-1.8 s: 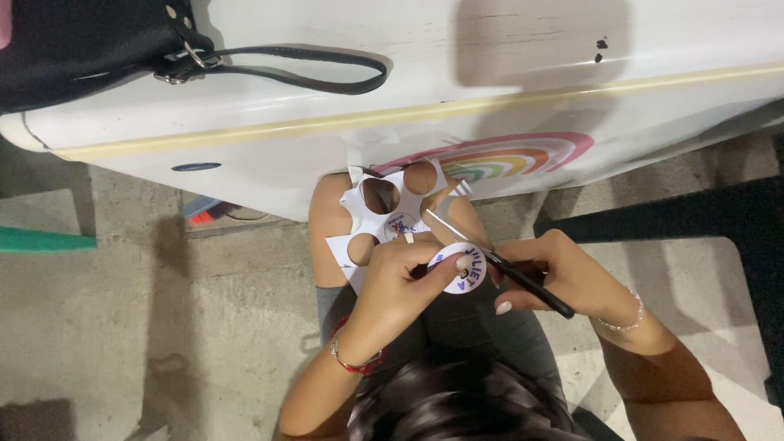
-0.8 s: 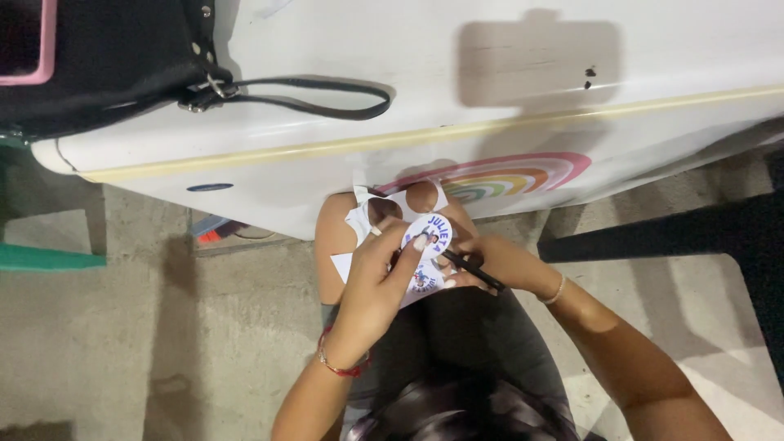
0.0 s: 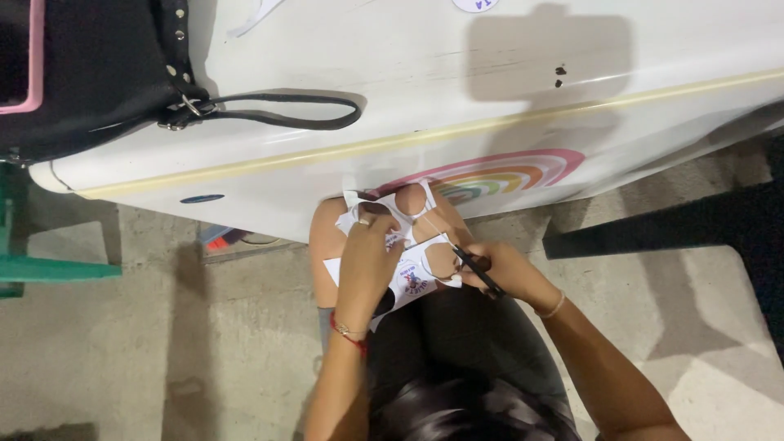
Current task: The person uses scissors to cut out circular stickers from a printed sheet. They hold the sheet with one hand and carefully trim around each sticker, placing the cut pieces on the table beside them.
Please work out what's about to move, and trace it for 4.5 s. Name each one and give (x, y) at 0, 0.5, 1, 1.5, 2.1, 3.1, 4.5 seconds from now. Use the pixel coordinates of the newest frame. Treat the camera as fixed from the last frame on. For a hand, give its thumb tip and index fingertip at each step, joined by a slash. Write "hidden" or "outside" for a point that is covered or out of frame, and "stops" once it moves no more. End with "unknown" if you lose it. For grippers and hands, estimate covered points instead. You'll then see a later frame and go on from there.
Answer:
black-handled scissors: (467, 258) (502, 260) (509, 276) (465, 271) (451, 260) (467, 320) (470, 293)
white sticker sheet with holes: (392, 251) (392, 251) (392, 251) (383, 254) (381, 260) (351, 242) (369, 243)
curved white paper scrap: (429, 255) (424, 228) hidden hidden hidden hidden hidden
left hand: (402, 243)/(396, 229) (412, 237)/(397, 217) (358, 219)/(347, 225) (343, 282)/(311, 272) (322, 244)/(323, 237) (408, 284)/(402, 327) (420, 292)/(420, 321)
right hand: (453, 275)/(456, 266) (485, 284)/(487, 275) (495, 305)/(496, 292) (438, 291)/(450, 269) (427, 272)/(442, 256) (444, 344)/(446, 325) (447, 323)/(459, 312)

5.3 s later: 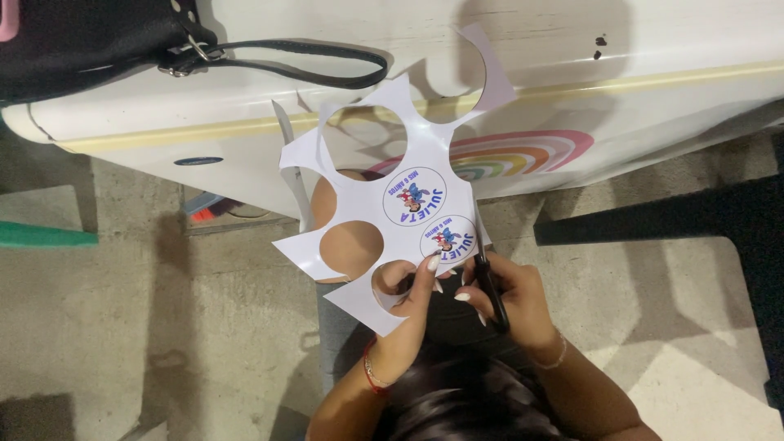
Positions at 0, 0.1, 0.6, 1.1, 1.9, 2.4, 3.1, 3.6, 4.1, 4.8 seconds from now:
white sticker sheet with holes: (392, 196) (392, 196) (396, 195) (395, 194) (391, 199) (398, 202) (405, 200) (415, 195) (425, 189) (433, 179)
round Julieta sticker: (447, 240) (446, 241) (445, 244) (441, 245) (436, 251) (442, 259) (442, 260) (442, 257) stops
left hand: (434, 259)/(439, 285) (434, 259)/(436, 289) (427, 260)/(426, 294) (423, 258)/(423, 294) (431, 252)/(418, 296) (437, 258)/(425, 304) (432, 256)/(408, 301) (427, 258)/(391, 296) (437, 258)/(400, 287) (434, 253)/(412, 286)
right hand: (457, 292)/(471, 285) (457, 294)/(470, 285) (457, 297)/(472, 290) (459, 298)/(475, 295) (455, 321)/(464, 294) (451, 316)/(470, 299) (455, 305)/(469, 292) (460, 307)/(469, 287) stops

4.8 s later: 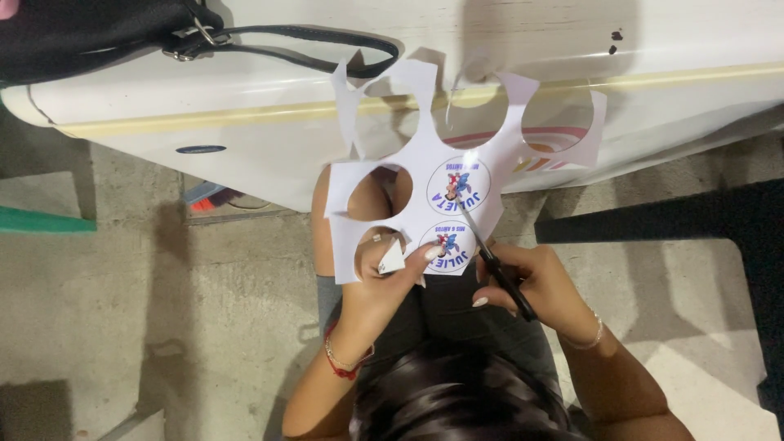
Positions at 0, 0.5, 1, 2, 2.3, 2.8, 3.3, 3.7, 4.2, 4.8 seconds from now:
black-handled scissors: (488, 257) (469, 263) stops
white sticker sheet with holes: (441, 172) (433, 174) (443, 183) (460, 181) (466, 183) (469, 185) (480, 187) (471, 198) (491, 204) (497, 211)
round Julieta sticker: (448, 246) (432, 257) (436, 264) (429, 259) (428, 258) (424, 258) (422, 252) (427, 253) (433, 260) (430, 261)
left hand: (441, 246)/(417, 279) (442, 257)/(434, 236) (443, 260)/(440, 261) (437, 253)/(430, 254) (432, 257)/(421, 244) (430, 247)/(421, 235) (425, 252)/(422, 262) (431, 245)/(425, 257) (436, 253)/(433, 276) (434, 251)/(423, 280)
right hand: (469, 300)/(475, 280) (449, 321)/(459, 293) (448, 312)/(467, 297) (454, 306)/(457, 285) (455, 305)/(460, 287) (455, 304)/(460, 286) (454, 305)/(460, 287) (451, 292)/(435, 283) (448, 299)/(462, 292) (447, 299)/(463, 292)

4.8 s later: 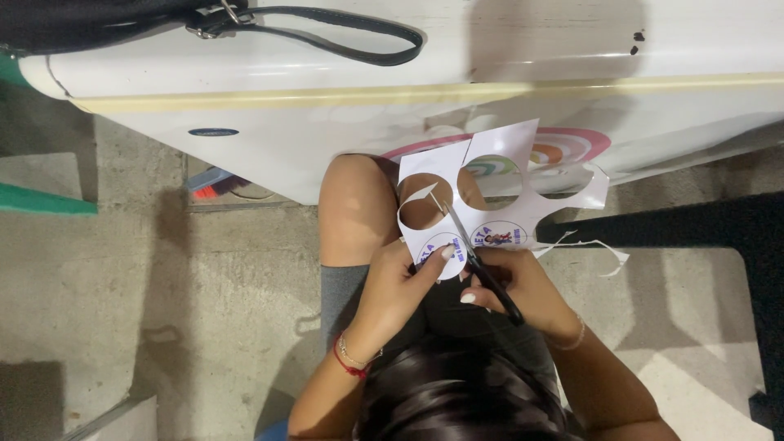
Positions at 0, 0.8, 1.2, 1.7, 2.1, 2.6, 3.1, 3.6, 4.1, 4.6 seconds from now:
white sticker sheet with holes: (512, 208) (513, 219) (518, 225) (518, 231) (513, 224) (511, 213) (513, 217) (516, 225) (517, 239) (522, 237)
left hand: (447, 246)/(434, 274) (447, 251)/(427, 280) (448, 252)/(436, 278) (443, 254)/(436, 269) (453, 247)/(442, 278) (454, 250)/(437, 283) (453, 249)/(438, 284) (452, 250)/(434, 281) (448, 252)/(428, 282) (463, 245)/(459, 270)
right hand: (456, 295)/(471, 289) (464, 299)/(475, 292) (464, 300)/(475, 291) (466, 305)/(477, 294) (463, 305)/(469, 293) (459, 308)/(470, 295) (461, 300)/(474, 295) (463, 302)/(477, 296) (467, 301)/(475, 290) (461, 314)/(469, 295)

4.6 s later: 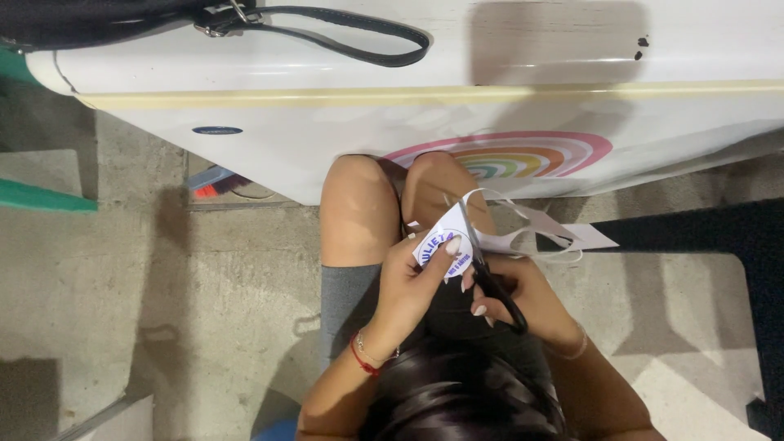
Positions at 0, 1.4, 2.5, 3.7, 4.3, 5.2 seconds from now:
white sticker sheet with holes: (524, 235) (513, 254) (512, 252) (516, 256) (490, 234) (478, 217)
left hand: (465, 242)/(461, 267) (457, 252)/(442, 273) (459, 246)/(443, 280) (456, 250)/(436, 273) (462, 248)/(446, 280) (460, 247)/(442, 277)

